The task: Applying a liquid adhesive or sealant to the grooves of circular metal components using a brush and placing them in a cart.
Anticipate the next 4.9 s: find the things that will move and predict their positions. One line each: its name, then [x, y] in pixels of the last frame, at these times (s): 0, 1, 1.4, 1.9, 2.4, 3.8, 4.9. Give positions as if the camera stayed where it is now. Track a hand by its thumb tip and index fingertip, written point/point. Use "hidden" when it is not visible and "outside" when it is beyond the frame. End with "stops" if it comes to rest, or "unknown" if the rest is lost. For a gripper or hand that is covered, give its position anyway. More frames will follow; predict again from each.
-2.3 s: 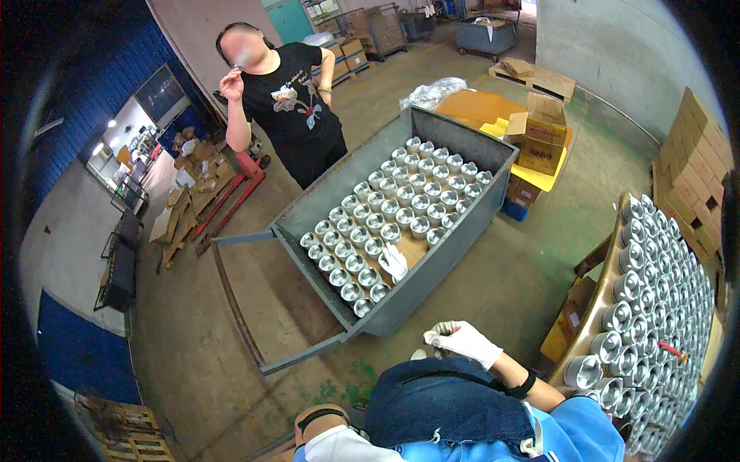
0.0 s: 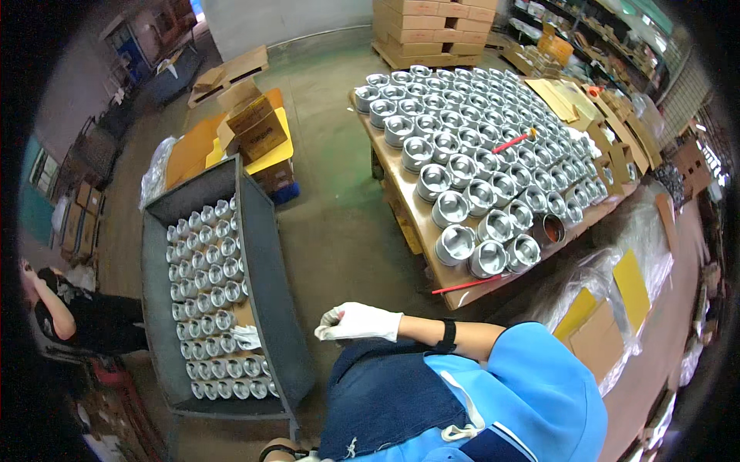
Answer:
red-handled brush with orange-stained bristles: [513, 142] [513, 142] [513, 142] [513, 142] [513, 142] [572, 154] [582, 247]
left hand: outside outside [139, 358]/[124, 330] [327, 341]/[321, 325] [341, 358]/[338, 352] [355, 345]/[356, 349] [365, 348]/[369, 353]
right hand: [319, 338]/[328, 340] [325, 341]/[332, 341] [334, 332]/[347, 333] [366, 294]/[370, 293] [502, 259]/[509, 258] [578, 158]/[570, 159] [598, 245]/[581, 247]

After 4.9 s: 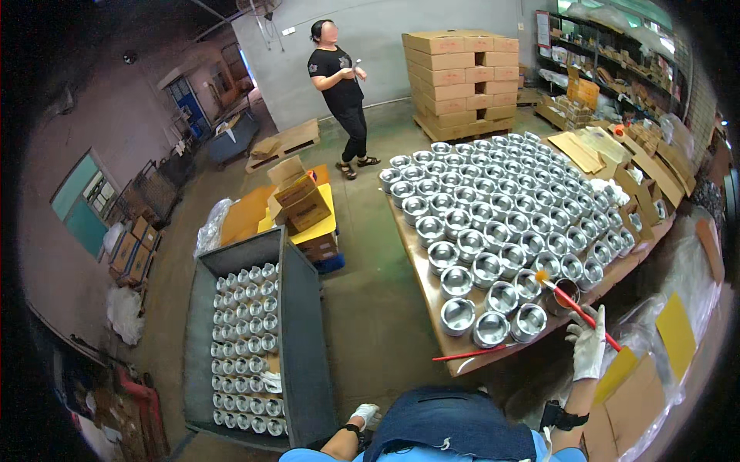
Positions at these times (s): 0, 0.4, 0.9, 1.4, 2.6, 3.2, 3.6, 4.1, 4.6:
red-handled brush with orange-stained bristles: [580, 312] [613, 303] [616, 300] [609, 308] [592, 323] [594, 320] [597, 329] [606, 323] [603, 321]
left hand: [379, 407]/[382, 413] [404, 404]/[402, 406] [394, 396]/[392, 400] [388, 393]/[388, 396] [391, 394]/[390, 396] [477, 351]/[479, 346] [522, 341]/[527, 336] [525, 334]/[528, 332] [510, 344]/[523, 331]
right hand: [604, 306]/[586, 310] [621, 298]/[604, 301] [612, 296]/[596, 303] [597, 300]/[587, 311] [577, 325]/[574, 325] [580, 315]/[579, 313] [582, 323]/[579, 322] [589, 318]/[585, 317] [591, 314]/[580, 315]

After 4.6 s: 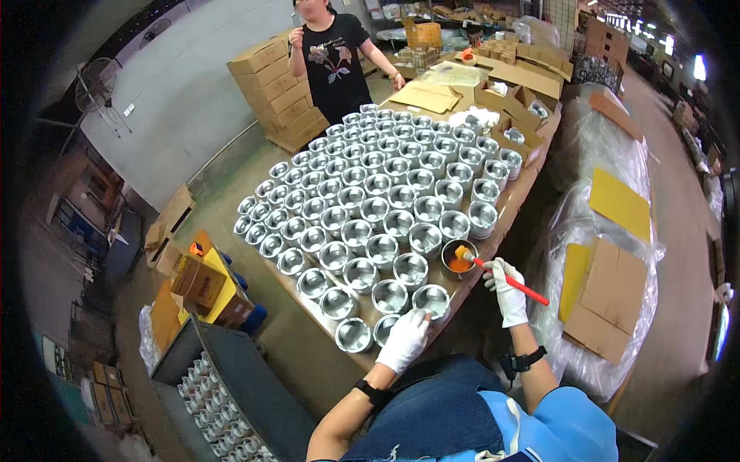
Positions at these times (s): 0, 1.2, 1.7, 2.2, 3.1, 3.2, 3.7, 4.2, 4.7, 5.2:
red-handled brush with orange-stained bristles: [505, 277] [456, 289] [422, 262] [455, 293] [402, 292] [408, 277] [381, 291] [457, 281] [420, 318] [400, 305]
left hand: [425, 330]/[430, 314] [425, 334]/[426, 317] [425, 328]/[427, 315] [129, 344]/[117, 350] [397, 325]/[390, 308] [402, 321]/[396, 304] [398, 325]/[393, 307] [391, 359]/[393, 345] stops
right hand: [496, 262]/[486, 267] [430, 293]/[433, 291] [420, 280]/[432, 281] [433, 290]/[450, 295] [383, 290]/[388, 285] [387, 279]/[395, 278] [387, 297]/[389, 293] [436, 270]/[436, 286] [392, 318]/[400, 324] [381, 313]/[398, 312]

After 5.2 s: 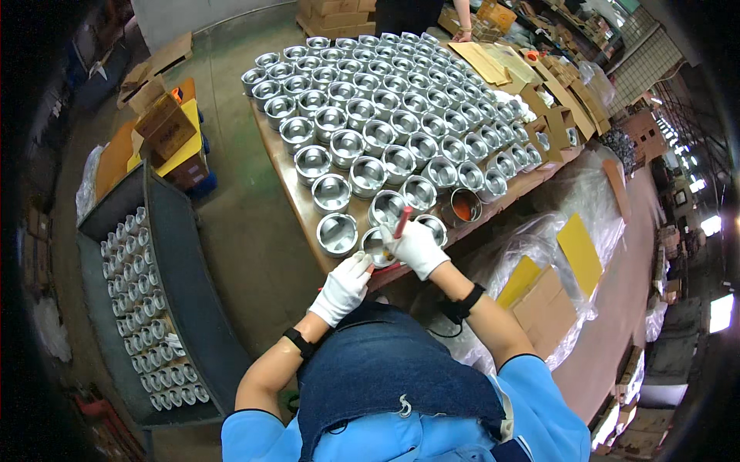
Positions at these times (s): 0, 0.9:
red-handled brush with orange-stained bristles: [399, 229] [405, 175]
left hand: [363, 283]/[372, 267] [367, 212]/[355, 163]
right hand: [378, 228]/[392, 235] [384, 217]/[389, 161]

